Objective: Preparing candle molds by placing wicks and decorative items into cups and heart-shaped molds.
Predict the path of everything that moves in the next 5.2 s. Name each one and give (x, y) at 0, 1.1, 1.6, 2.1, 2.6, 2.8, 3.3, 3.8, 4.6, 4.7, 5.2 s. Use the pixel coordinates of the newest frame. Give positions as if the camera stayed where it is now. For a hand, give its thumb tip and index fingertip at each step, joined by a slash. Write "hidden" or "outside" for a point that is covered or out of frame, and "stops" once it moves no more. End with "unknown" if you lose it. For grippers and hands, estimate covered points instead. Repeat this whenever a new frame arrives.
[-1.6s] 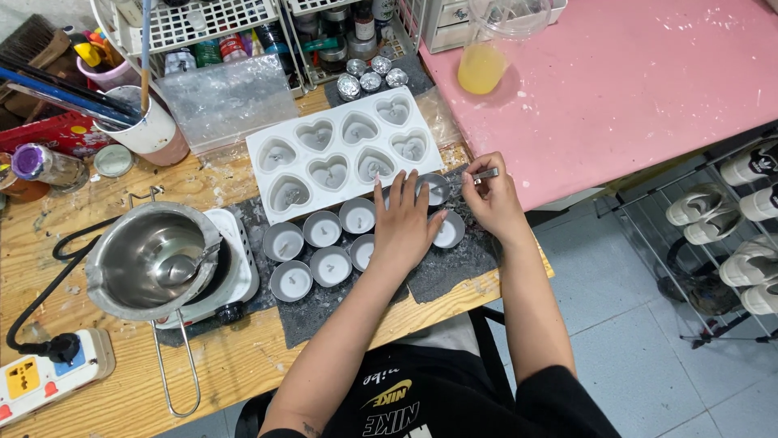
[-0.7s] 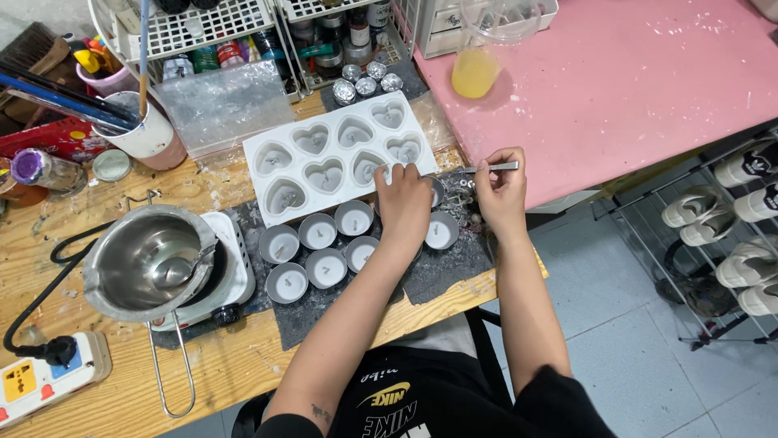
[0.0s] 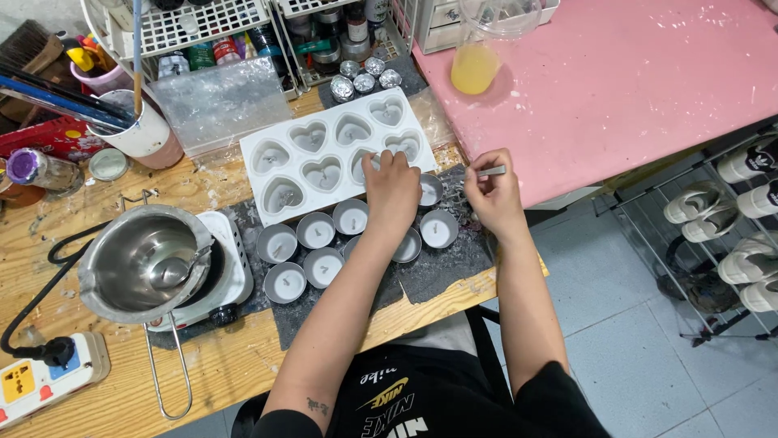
metal tweezers: (479, 174) (458, 181) (458, 180) (458, 180) (479, 173) (477, 174) (477, 173) (465, 150) (501, 152) (496, 157) (485, 163)
left hand: (412, 189)/(411, 184) (411, 186)/(412, 184) (414, 187)/(414, 185) (414, 188)/(414, 184) (418, 179)/(415, 176) (395, 160)/(395, 157) (407, 149)/(401, 143) (402, 148)/(398, 145) (425, 151)/(416, 152) (431, 175)/(423, 173) (457, 290)/(452, 287)
right hand: (470, 170)/(481, 164) (451, 180)/(464, 171) (452, 179)/(464, 171) (454, 178)/(465, 170) (468, 169)/(480, 164) (465, 171)/(477, 166) (466, 170)/(478, 166) (469, 152)/(467, 145) (505, 152)/(513, 149) (500, 161)/(509, 157) (471, 216)/(478, 201)

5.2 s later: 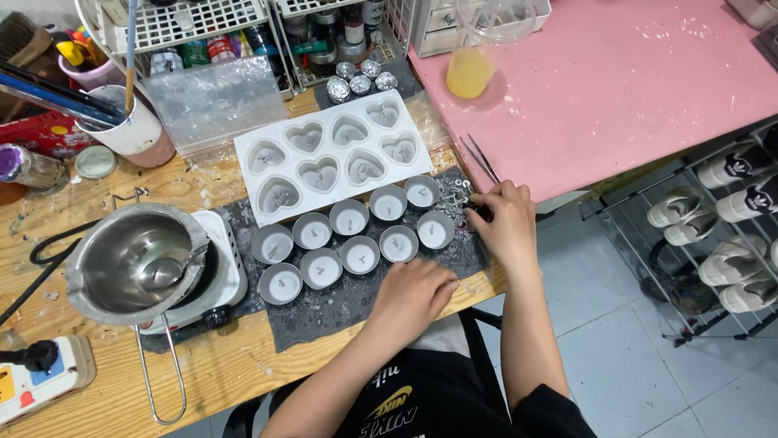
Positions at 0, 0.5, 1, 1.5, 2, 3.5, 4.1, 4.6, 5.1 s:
metal tweezers: (483, 161) (483, 161) (483, 161) (483, 161) (483, 161) (483, 161) (507, 169) (492, 208) (510, 219)
black bow charm: (483, 212) (459, 218) (404, 244) stops
left hand: (455, 286)/(450, 284) (449, 293)/(448, 289) (449, 295)/(444, 294) (443, 287)/(440, 285) (417, 281)/(396, 252) (421, 277)/(410, 247) (423, 275)/(413, 245) (423, 280)/(419, 262) (423, 280)/(420, 265)
right hand: (468, 214)/(474, 199) (468, 218)/(477, 203) (414, 246)/(413, 238) (413, 246)/(412, 236) (422, 256)/(415, 245) (500, 188)/(500, 175) (516, 177)/(520, 171) (483, 215)/(487, 207) (507, 212)/(512, 215)

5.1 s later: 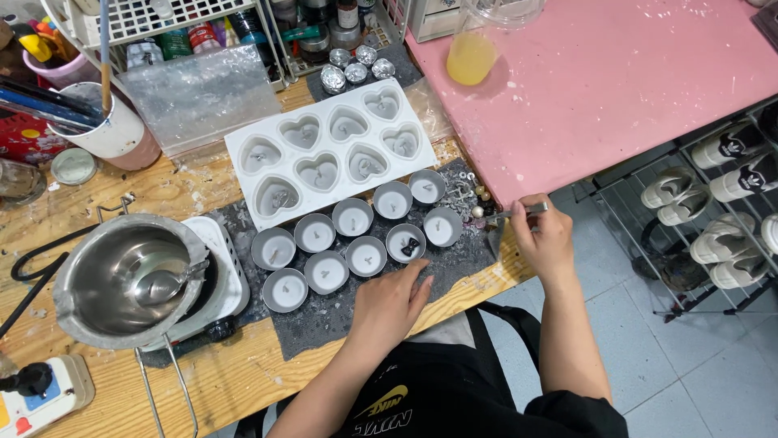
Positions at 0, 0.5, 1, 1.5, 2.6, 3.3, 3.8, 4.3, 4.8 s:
metal tweezers: (514, 213) (519, 216) (517, 215) (520, 216) (518, 217) (492, 227) (483, 226) (518, 224) (521, 229)
pink charm: (477, 224) (477, 224) (477, 224) (477, 224) (481, 220) (452, 227) stops
left hand: (430, 281)/(426, 265) (431, 281)/(426, 264) (442, 291)/(436, 269) (439, 294)/(431, 266) (441, 295)/(432, 270) (448, 276)/(436, 247) (460, 264)/(441, 226) (463, 256)/(446, 222) (466, 265)/(449, 225)
right hand: (511, 206)/(516, 209) (521, 206)/(523, 214) (518, 205)/(520, 215) (522, 206)/(530, 202) (520, 206)/(526, 208) (496, 220)/(503, 213) (483, 225)/(489, 221) (523, 222)/(528, 224) (525, 225)/(529, 226)

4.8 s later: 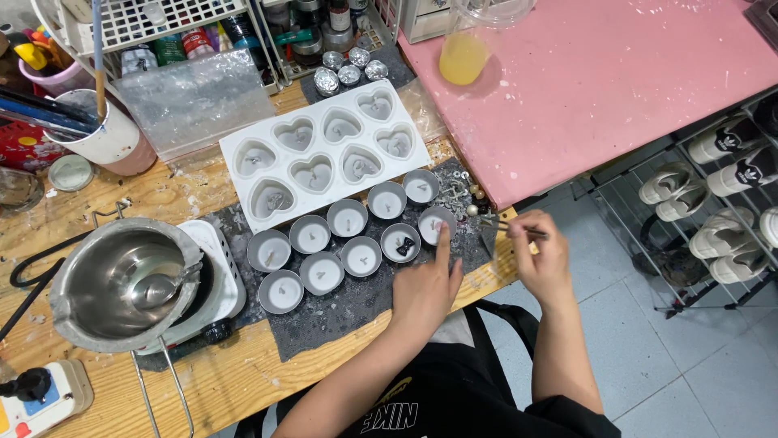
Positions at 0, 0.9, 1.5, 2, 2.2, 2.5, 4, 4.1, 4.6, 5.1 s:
metal tweezers: (513, 227) (510, 249) (511, 247) (511, 250) (510, 252) (501, 226) (497, 218) (496, 217) (506, 213) (520, 211)
tiny pink bead: hidden (448, 243) (440, 249) (447, 250) (447, 251) (445, 224) (436, 219) stops
left hand: (459, 264)/(442, 224) (447, 251)/(451, 236) (436, 257)/(438, 247) (436, 261)/(443, 251) (436, 260)/(442, 249) (436, 259)/(433, 245) (450, 277)/(444, 252) stops
right hand: (516, 223)/(521, 224) (524, 246)/(522, 243) (525, 247)/(521, 240) (507, 249)/(510, 245) (504, 250)/(508, 246) (496, 224)/(504, 220) (488, 223)/(494, 216) (487, 223)/(490, 215) (499, 217)/(501, 208) (511, 211)/(517, 207)

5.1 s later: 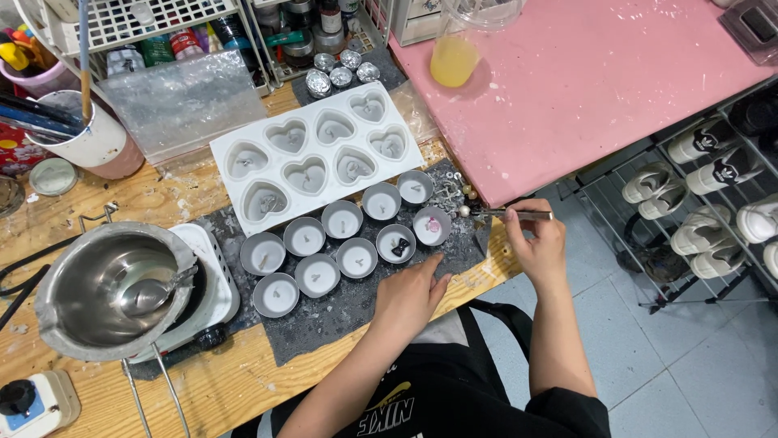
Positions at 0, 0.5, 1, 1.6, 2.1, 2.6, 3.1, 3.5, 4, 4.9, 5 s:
metal tweezers: (514, 213) (520, 213) (519, 219) (497, 214) (399, 200) (400, 198) (402, 199) (402, 201) (441, 185) (500, 214) (503, 214)
black bow charm: hidden (479, 217) (478, 218) (441, 210) (377, 207) (377, 212) (378, 213) (378, 214) (382, 212) (379, 206) (379, 206)
left hand: (449, 279)/(441, 255) (448, 280)/(440, 257) (448, 282)/(441, 259) (416, 263)/(407, 250) (366, 235)/(362, 207) (373, 231)/(372, 208) (376, 231)/(372, 208) (379, 230)/(373, 210) (379, 233)/(373, 204) (454, 275)/(457, 257) (453, 272)/(456, 257)
right hand: (506, 213)/(511, 208) (518, 207)/(524, 212) (512, 213)/(519, 211) (499, 207)/(506, 203) (386, 209)/(388, 197) (390, 206)/(393, 196) (395, 207)/(397, 198) (394, 210)/(395, 202) (430, 195)/(434, 183) (496, 213)/(505, 210) (498, 211)/(507, 210)

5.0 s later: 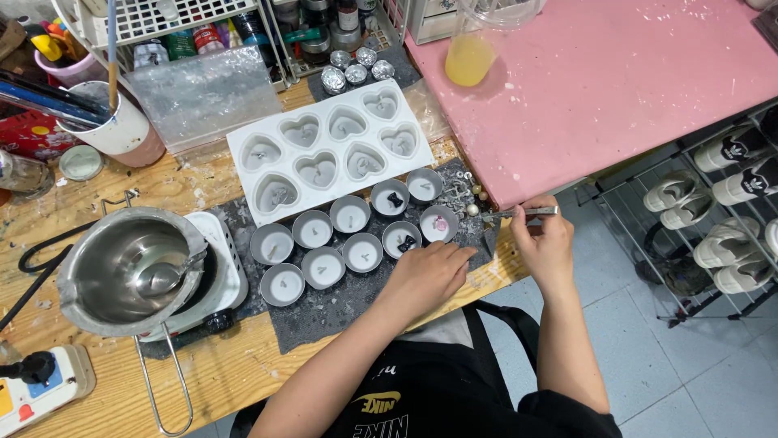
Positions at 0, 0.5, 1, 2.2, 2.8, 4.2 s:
metal tweezers: (520, 212) (486, 185) (441, 181) (524, 186) (503, 183) (410, 245)
left hand: (466, 268)/(470, 253) (413, 216)/(408, 190) (411, 213)/(407, 185) (416, 211)/(414, 185) (414, 215)/(416, 190) (357, 286)/(351, 261)
right hand: (514, 209)/(524, 208) (480, 183)/(488, 180) (436, 180)/(444, 178) (523, 177)/(530, 179) (497, 179)/(505, 177) (401, 246)/(405, 241)

